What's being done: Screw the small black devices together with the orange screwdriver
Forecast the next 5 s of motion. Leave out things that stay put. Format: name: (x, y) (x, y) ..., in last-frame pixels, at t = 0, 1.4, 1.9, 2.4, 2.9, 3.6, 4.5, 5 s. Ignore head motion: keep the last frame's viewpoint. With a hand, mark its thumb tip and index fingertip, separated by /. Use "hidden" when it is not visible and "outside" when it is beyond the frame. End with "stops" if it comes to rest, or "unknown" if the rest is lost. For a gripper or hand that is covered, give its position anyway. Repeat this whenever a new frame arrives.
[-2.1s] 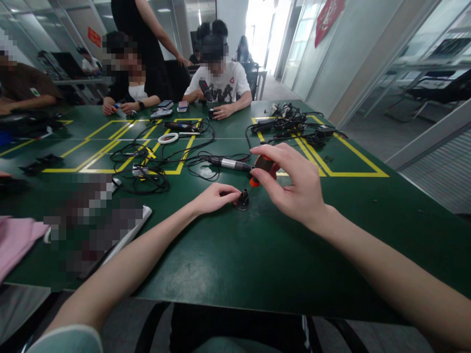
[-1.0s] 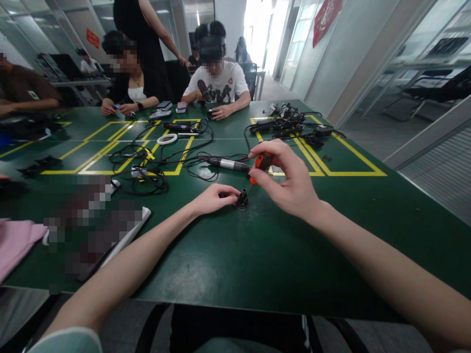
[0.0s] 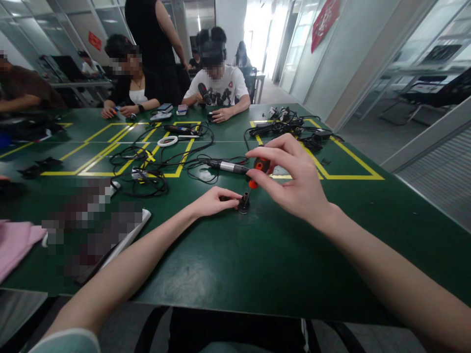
orange and black screwdriver: (258, 174) (266, 173) (268, 173) (267, 173) stops
left hand: (240, 204)/(245, 200) (242, 206)/(245, 202) (242, 209)/(247, 203) (241, 203)/(246, 200) (243, 213)/(251, 201) (242, 213)/(249, 202) (248, 215)/(250, 201) (247, 216)/(250, 200)
right hand: (251, 170)/(244, 159) (251, 163)/(264, 168) (253, 161)/(260, 165) (255, 163)/(258, 165) (256, 166)/(256, 164) (255, 168)/(259, 166) (255, 168)/(257, 169) (251, 168)/(255, 168)

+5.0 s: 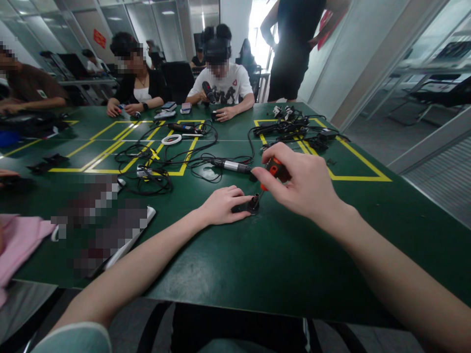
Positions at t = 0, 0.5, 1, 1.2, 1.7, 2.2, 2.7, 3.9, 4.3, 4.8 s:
right hand: (256, 168)/(260, 168) (257, 166)/(263, 171) (257, 166)/(262, 169) (262, 168)/(258, 166) (265, 169)/(260, 165) (264, 170)/(262, 168) (262, 169)/(265, 171) stops

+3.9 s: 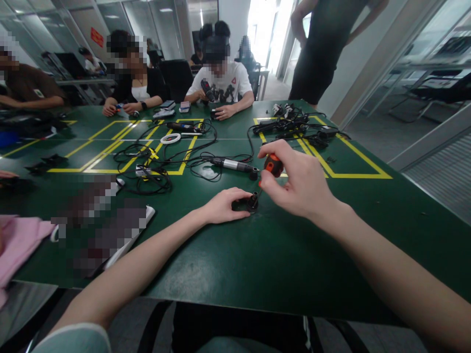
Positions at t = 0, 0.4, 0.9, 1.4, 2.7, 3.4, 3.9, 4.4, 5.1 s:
right hand: (260, 171)/(256, 163) (260, 171)/(256, 163) (259, 170)/(259, 165) (253, 171)/(257, 163) (258, 175)/(258, 154) (254, 174)/(262, 167) (255, 176)/(268, 171) (250, 184)/(259, 183) (253, 195)/(255, 192)

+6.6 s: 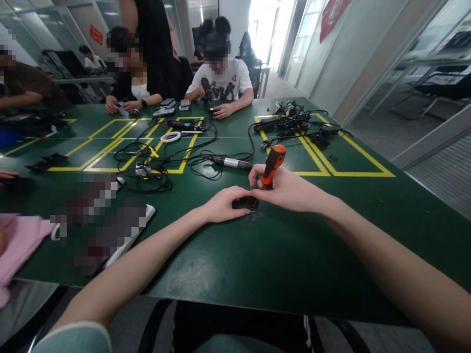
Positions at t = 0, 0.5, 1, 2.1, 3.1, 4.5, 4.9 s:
right hand: (252, 193)/(253, 188) (256, 199)/(253, 189) (245, 199)/(256, 194) (249, 194)/(255, 187) (253, 191)/(250, 186) (276, 157)/(264, 166) (272, 158)/(248, 157)

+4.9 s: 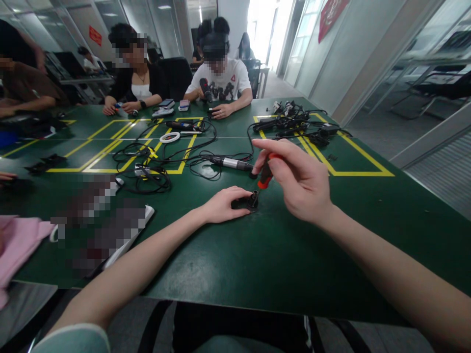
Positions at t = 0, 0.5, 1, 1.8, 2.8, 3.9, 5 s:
orange and black screwdriver: (267, 174) (270, 169) (273, 166) (273, 166) (268, 173) stops
right hand: (270, 158)/(247, 158) (265, 156)/(250, 151) (263, 158)/(253, 149) (263, 163)/(261, 156) (255, 168)/(244, 166) (267, 157)/(257, 168) (263, 164)/(249, 167)

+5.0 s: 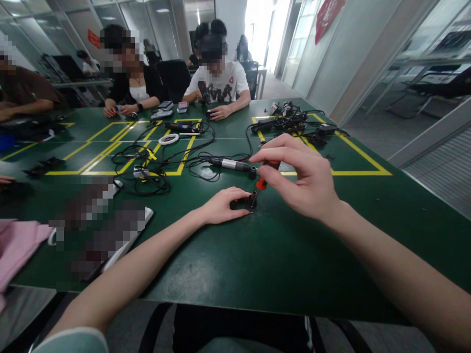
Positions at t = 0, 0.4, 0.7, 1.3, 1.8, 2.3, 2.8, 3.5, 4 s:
right hand: (260, 165)/(247, 167) (265, 162)/(246, 163) (261, 162)/(244, 145) (256, 164)/(255, 157) (260, 171)/(260, 165) (261, 171)/(259, 163) (260, 172)/(260, 162) (254, 173)/(258, 165) (251, 171)/(254, 161)

